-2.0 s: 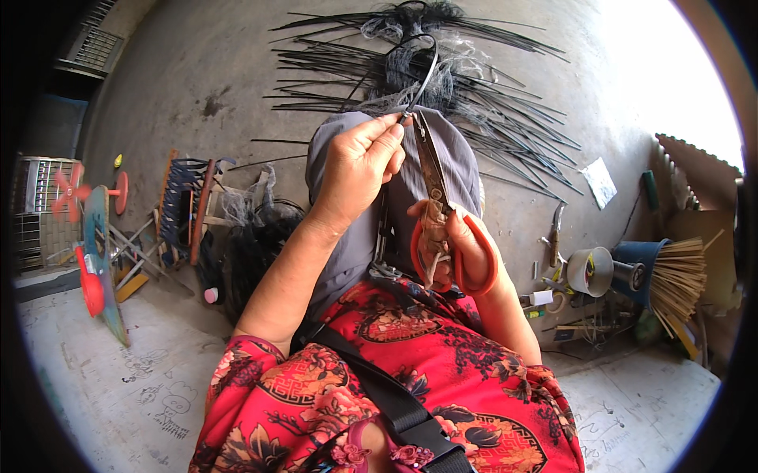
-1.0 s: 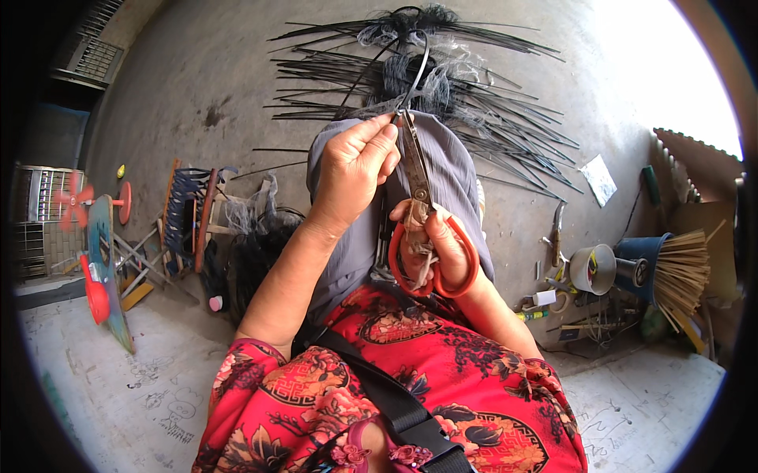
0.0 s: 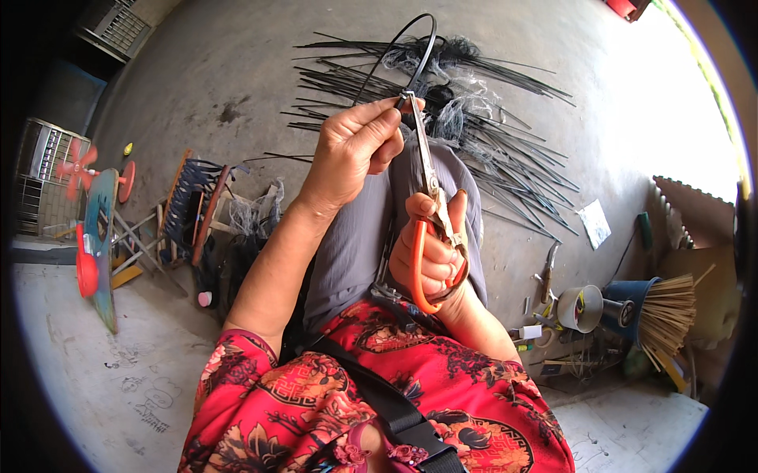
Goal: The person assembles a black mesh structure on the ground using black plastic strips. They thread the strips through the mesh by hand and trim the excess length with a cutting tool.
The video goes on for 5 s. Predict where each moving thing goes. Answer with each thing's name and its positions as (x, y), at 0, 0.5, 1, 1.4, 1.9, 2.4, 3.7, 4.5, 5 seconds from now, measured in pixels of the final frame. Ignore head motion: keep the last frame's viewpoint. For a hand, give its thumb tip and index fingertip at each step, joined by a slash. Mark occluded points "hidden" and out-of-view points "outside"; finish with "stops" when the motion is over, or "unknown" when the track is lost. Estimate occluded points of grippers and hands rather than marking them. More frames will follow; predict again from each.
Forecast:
red-handled scissors: (432, 201) (434, 153) (508, 126) (509, 227) (492, 304) stops
metal clip pliers with long magazine: (386, 290) (386, 290) (386, 290) (386, 290) (386, 290) (386, 290) (387, 287) (486, 254) (477, 210)
black plastic strip with mesh: (426, 53) (407, 68) (425, 122) (430, 112) (464, 126) (393, 79) (421, 146) (359, 135) (429, 156)
left hand: (382, 111)/(407, 103) (368, 105)/(385, 109) (388, 146)/(404, 151) (391, 134)/(409, 147) (425, 151)/(441, 159) (321, 48)/(326, 27) (384, 193)/(392, 201) (333, 178)/(356, 176) (379, 188)/(391, 210)
right hand: (453, 190)/(418, 202) (422, 170)/(440, 139) (473, 137)/(494, 111) (491, 224)/(496, 222) (491, 254)/(495, 249) (423, 96)/(416, 85) (371, 300)/(397, 300) (426, 278)/(433, 258) (441, 232)/(432, 221)

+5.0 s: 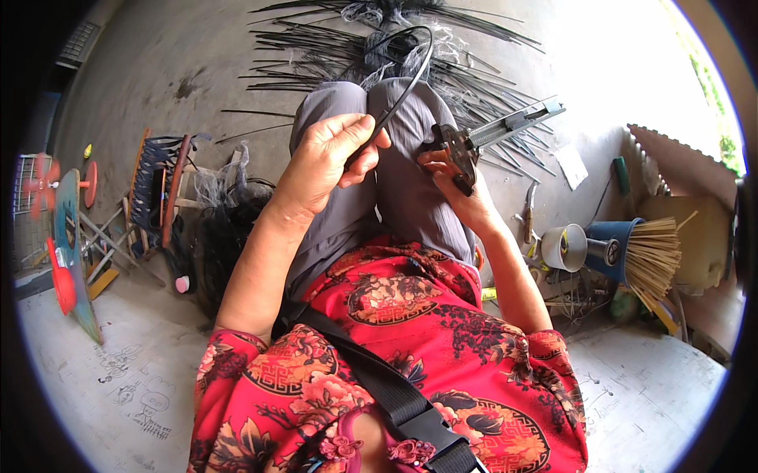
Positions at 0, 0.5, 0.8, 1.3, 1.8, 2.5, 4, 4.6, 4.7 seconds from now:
metal clip pliers with long magazine: (462, 148) (450, 147) (450, 123) (415, 116) (396, 106) (426, 91) (415, 90) (404, 79) (391, 73)
black plastic strip with mesh: (417, 76) (426, 79) (414, 60) (430, 65) (402, 59) (329, 8) (433, 37) (424, 27) (413, 20)
left hand: (358, 117)/(375, 143) (384, 125)/(403, 143) (361, 116)/(371, 100) (365, 119)/(359, 99) (348, 118)/(344, 101) (285, 48)/(277, 48) (360, 88)/(361, 62) (357, 85)/(356, 64) (346, 78)/(342, 61)
right hand: (428, 170)/(417, 159) (423, 174)/(415, 156) (421, 175)/(417, 139) (411, 177)/(419, 165) (401, 155)/(409, 145) (383, 140)/(387, 140) (402, 140)/(406, 145) (385, 107)/(400, 114) (379, 106)/(395, 113)

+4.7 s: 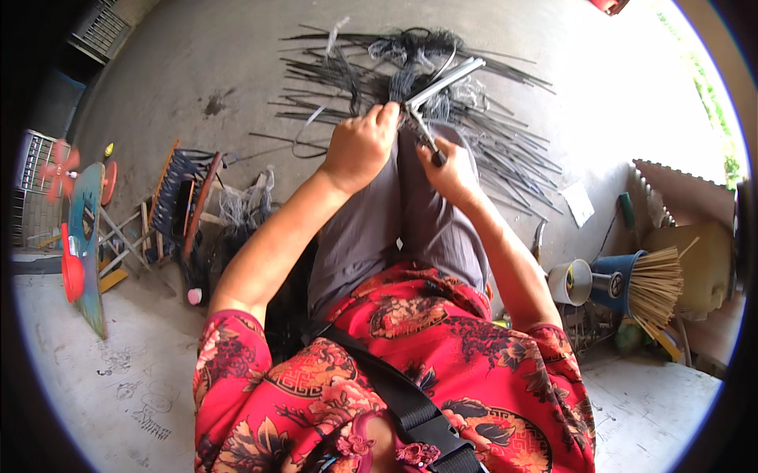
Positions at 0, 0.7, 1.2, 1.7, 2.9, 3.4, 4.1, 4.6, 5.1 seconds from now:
metal clip pliers with long magazine: (418, 118) (401, 246) (392, 271) stops
black plastic strip with mesh: (438, 71) (379, 54) (250, 107) (308, 191) hidden hidden hidden hidden hidden
black plastic strip with mesh: hidden hidden hidden (434, 68) (406, 194) (399, 195) (410, 191) (398, 197) (400, 197)
left hand: (382, 121)/(381, 107) (336, 94)/(333, 84) (100, 53)/(134, 16) (220, 158)/(197, 152) (232, 152)/(246, 149) (305, 97)/(323, 71) (384, 121)/(394, 103) (337, 112)/(374, 113) (389, 97)/(396, 121)
right hand: (407, 148)/(420, 155) (423, 275)/(417, 231) (443, 125)/(445, 109) (463, 132)/(460, 137) (603, 214)/(599, 207) (495, 132)/(463, 103) (449, 120)/(418, 91) (453, 119)/(409, 99) (473, 102)/(421, 83)

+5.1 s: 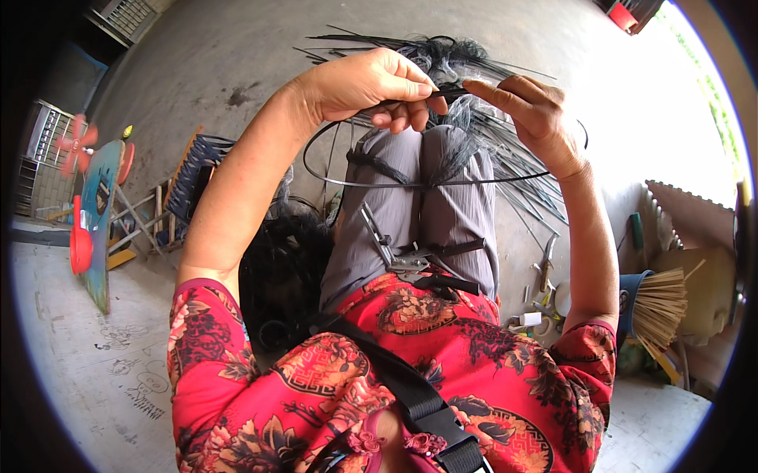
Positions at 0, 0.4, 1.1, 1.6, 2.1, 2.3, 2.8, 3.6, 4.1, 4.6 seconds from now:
metal clip pliers with long magazine: (406, 264) (406, 264) (417, 252) (497, 219) (457, 136) (462, 136) (453, 129) (434, 118) (447, 125) (430, 82)
black plastic strip with mesh: (426, 186) (419, 187) (391, 56) (438, 88) (459, 76) (474, 84) (471, 68) (458, 56) (416, 50) (310, 59)
left hand: (424, 90)/(428, 113) (403, 116)/(409, 136) (347, 74)/(358, 83) (390, 112)/(398, 120) (411, 120)/(420, 119) (418, 124)/(420, 111) (412, 128)/(416, 110) (397, 113)/(398, 103) (369, 93)/(372, 87) (301, 65)/(319, 63)
right hand: (499, 103)/(454, 80) (492, 107)/(445, 91) (436, 274)/(434, 231) (469, 225)/(467, 223) (451, 177)/(450, 173) (452, 173)/(450, 173) (446, 168)/(449, 169) (427, 151)/(447, 157) (421, 172)/(423, 150) (391, 108)/(391, 106)

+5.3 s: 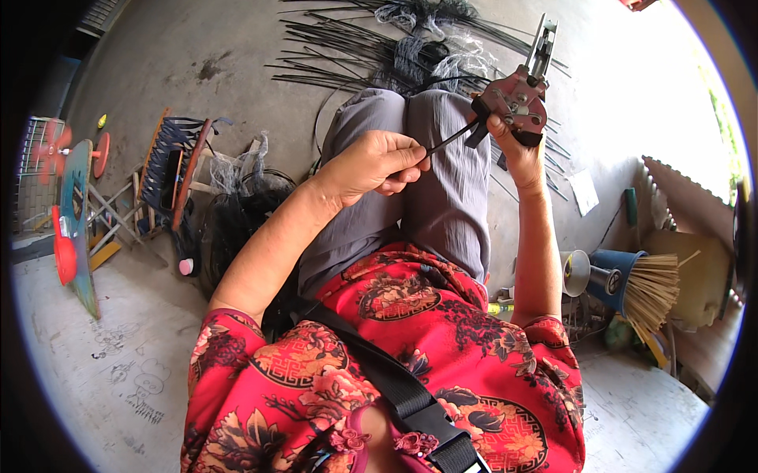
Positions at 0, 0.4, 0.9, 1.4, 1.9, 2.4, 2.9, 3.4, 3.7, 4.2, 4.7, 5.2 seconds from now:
metal clip pliers with long magazine: (516, 102) (505, 107) (476, 141) (435, 116) (430, 111) (425, 99) (415, 94) (432, 118) (386, 247) (377, 255) stops
black plastic strip with mesh: (452, 137) (409, 90) (411, 67) (437, 59) (437, 53) (436, 42) (416, 49) (390, 18) (361, 12) (448, 75) (420, 54) (339, 49)
left hand: (412, 150)/(413, 173) (369, 114)/(382, 119) (364, 101)/(373, 104) (387, 108)/(380, 94) (382, 107)/(377, 90) (383, 103)/(382, 85) (383, 89)/(375, 91) (346, 55)/(343, 56) (315, 51)/(321, 55) (393, 106)/(396, 92) (365, 87)/(370, 69) unknown
right hand: (478, 112)/(476, 94) (467, 115)/(471, 103) (452, 180)/(454, 180) (425, 156)/(433, 142) (420, 152)/(427, 136) (419, 138)/(428, 132) (409, 124)/(427, 132) (436, 178)/(429, 146) (420, 263)/(403, 235) (406, 102)/(417, 101) (496, 159)/(497, 164) (442, 131)/(447, 130)

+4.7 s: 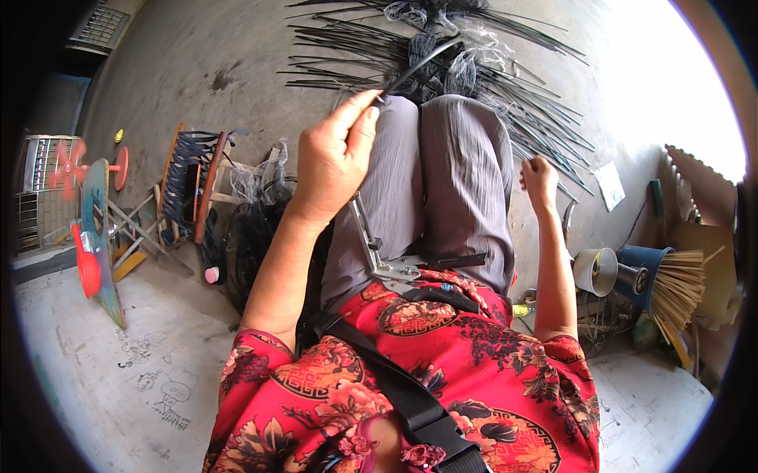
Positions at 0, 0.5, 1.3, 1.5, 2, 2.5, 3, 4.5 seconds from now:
black plastic strip with mesh: (417, 66) (309, 104) (302, 158) hidden hidden hidden hidden hidden
black plastic strip with mesh: hidden hidden (395, 137) (360, 170) (354, 179) (363, 198) (386, 192) (373, 203)
left hand: (360, 113)/(364, 93) (62, 135)/(89, 74) (214, 128)/(238, 108) (218, 149)/(235, 119) (209, 184)/(222, 174) (174, 132)/(178, 114) (352, 140)/(357, 123) (278, 104)/(299, 105)
right hand: (511, 161)/(513, 166) (455, 134)/(460, 132) (444, 159)/(435, 148) (449, 191)/(445, 183) (517, 166)/(496, 175) (572, 111)/(574, 77) (476, 118)/(452, 94) (412, 285)/(409, 276)

